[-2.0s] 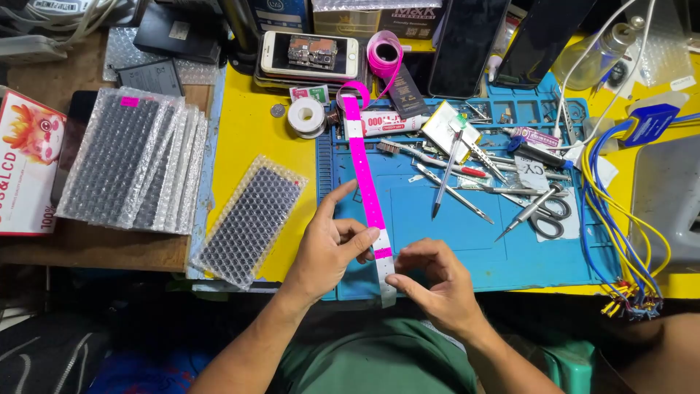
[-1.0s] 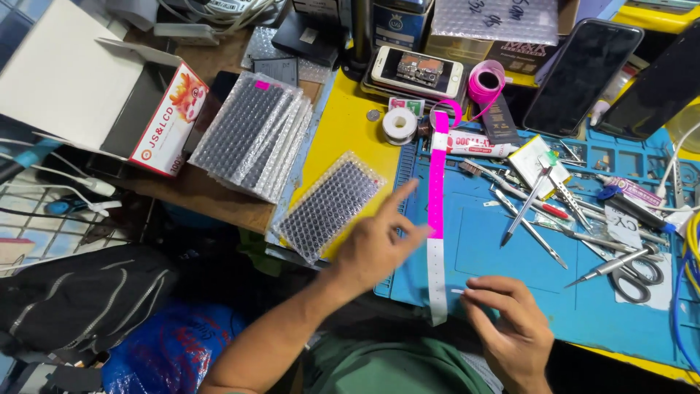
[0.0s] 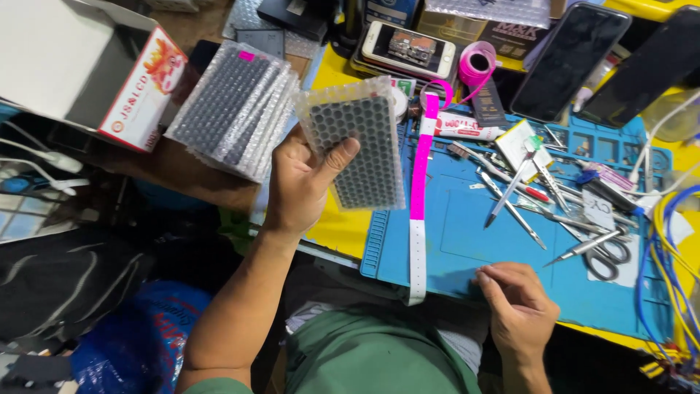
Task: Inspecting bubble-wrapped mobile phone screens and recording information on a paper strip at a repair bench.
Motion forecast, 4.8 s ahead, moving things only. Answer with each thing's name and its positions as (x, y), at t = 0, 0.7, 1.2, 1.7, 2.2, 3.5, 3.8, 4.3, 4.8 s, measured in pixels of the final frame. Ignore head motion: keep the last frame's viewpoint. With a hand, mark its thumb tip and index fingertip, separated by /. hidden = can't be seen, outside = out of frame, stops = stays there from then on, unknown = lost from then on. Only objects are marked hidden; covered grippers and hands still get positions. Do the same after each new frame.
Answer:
small pink sticker: hidden hidden (450, 196) (414, 162) (402, 175) (423, 172) (415, 170) stops
bubble-wrapped phone screen: (359, 146) (396, 190) (398, 185) (382, 184) (374, 185) (406, 187) stops
left hand: (354, 144)/(352, 125) (396, 191)/(398, 174) (396, 179)/(399, 161) (373, 178)/(375, 158) (363, 178)/(364, 158) (402, 179)/(411, 163) (397, 177)/(410, 164) (398, 178)/(408, 165) (403, 179)/(405, 165)
right hand: (481, 277)/(484, 270) (479, 276)/(482, 269) (456, 203)/(465, 192) (426, 194)/(432, 186) (410, 197)/(415, 189) (428, 181)/(452, 160) (419, 178)/(454, 151) (418, 176)/(452, 151) (414, 178)/(451, 157)

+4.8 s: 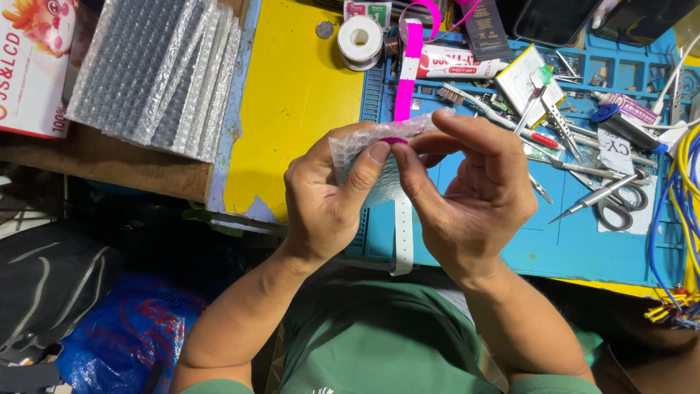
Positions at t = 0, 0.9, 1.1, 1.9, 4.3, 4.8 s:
small pink sticker: (394, 140) (396, 124) (403, 133) hidden hidden hidden
bubble-wrapped phone screen: (381, 159) (393, 167) (397, 164) (398, 159) hidden hidden
left hand: (381, 154)/(382, 131) (382, 134)/(396, 117) (390, 144)/(397, 124) (389, 161)/(395, 136) unknown
right hand: (395, 150)/(444, 119) (435, 145)/(453, 134) (425, 140)/(443, 123) (411, 148)/(422, 143) outside outside

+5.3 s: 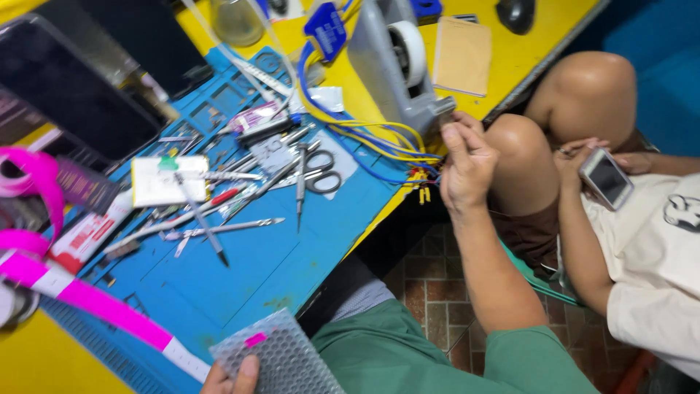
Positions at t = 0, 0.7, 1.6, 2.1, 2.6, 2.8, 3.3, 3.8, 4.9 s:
small pink sticker: (256, 339) (250, 357) (244, 375) (243, 378) outside outside outside outside outside
bubble-wrapped phone screen: (279, 361) outside outside outside outside outside outside outside outside
piece of clear tape: (446, 116) (272, 356) (248, 373) (244, 377) outside outside outside (211, 393) hidden
left hand: (251, 356)/(258, 337) (237, 381)/(256, 354) outside/(254, 376) outside/(249, 372) outside/(221, 386) outside/(211, 388) outside/(219, 386) outside outside
right hand: (447, 129)/(447, 123) (281, 365)/(288, 365) (250, 378)/(265, 380) (249, 381)/(267, 383) outside outside/(232, 389) (241, 374)/(261, 342) (239, 390)/(233, 359) outside

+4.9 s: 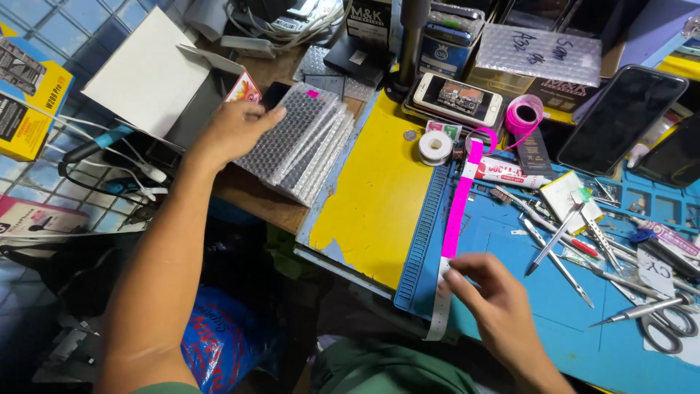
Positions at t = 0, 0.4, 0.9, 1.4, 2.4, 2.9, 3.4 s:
small pink sticker: (313, 94) (311, 96) (304, 97) (319, 110) (361, 130) (381, 139) (316, 92)
bubble-wrapped phone screen: (287, 131) (289, 130) (291, 140) (327, 160) (390, 201) (374, 169) (302, 136)
stack of bubble-wrapped screens: (304, 144) (304, 144) (308, 150) (340, 161) (395, 165) (385, 152) (314, 144)
left hand: (284, 110)/(266, 111) (280, 130)/(263, 135) (285, 145)/(265, 155) (347, 172)/(330, 167) (392, 216)/(347, 135) (382, 205)/(356, 157) (305, 151)/(296, 144)
right hand: (449, 276)/(445, 268) (331, 153)/(342, 158) (308, 134)/(339, 147) (321, 162)/(355, 142) (388, 218)/(407, 160) (370, 193)/(378, 144) (295, 131)/(326, 154)

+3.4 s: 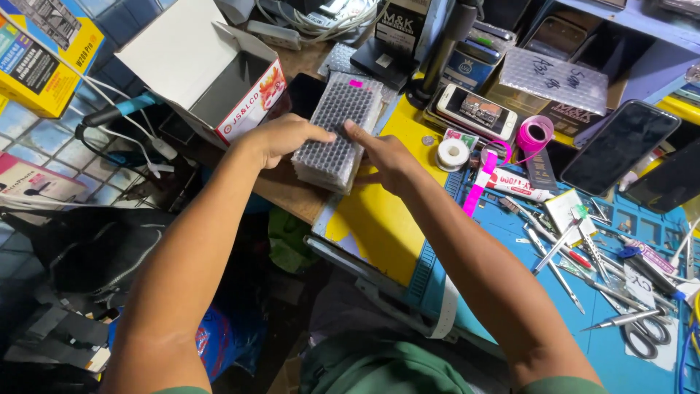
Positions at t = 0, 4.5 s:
right hand: (338, 117)/(354, 145) outside

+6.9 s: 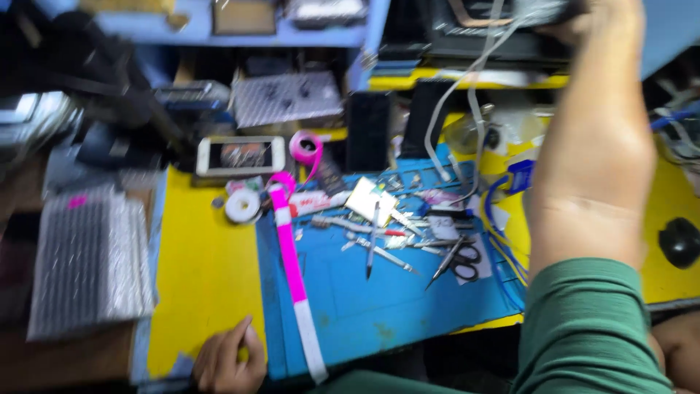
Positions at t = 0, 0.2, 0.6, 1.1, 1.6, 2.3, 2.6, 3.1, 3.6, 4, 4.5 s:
stack of bubble-wrapped screens with marker writing: (541, 11) (567, 19) (476, 148) (374, 292) (212, 319) (228, 313) (228, 308) (206, 320) (213, 315) (228, 330) (232, 329)
bubble-wrapped phone screen: hidden hidden hidden (384, 277) (219, 314) (235, 309) (236, 301) (262, 282) (233, 246) (57, 263) (47, 282)
left hand: (243, 325)/(249, 317) (241, 328)/(243, 319) outside (287, 374)/(287, 348) (204, 343)/(185, 296) (225, 338)/(195, 285) (241, 326)/(190, 276) (228, 322)/(179, 283) (221, 318)/(185, 287) (221, 312)/(184, 289) (219, 312)/(181, 288)
right hand: (460, 14)/(462, 18) (435, 82)/(436, 81) (481, 325)/(473, 299) (397, 341)/(398, 294) (236, 368)/(251, 311) (260, 346)/(263, 304) (258, 335)/(265, 300) (285, 309)/(289, 292) (273, 274)/(270, 244) (83, 282)/(102, 247) (88, 297)/(107, 250)

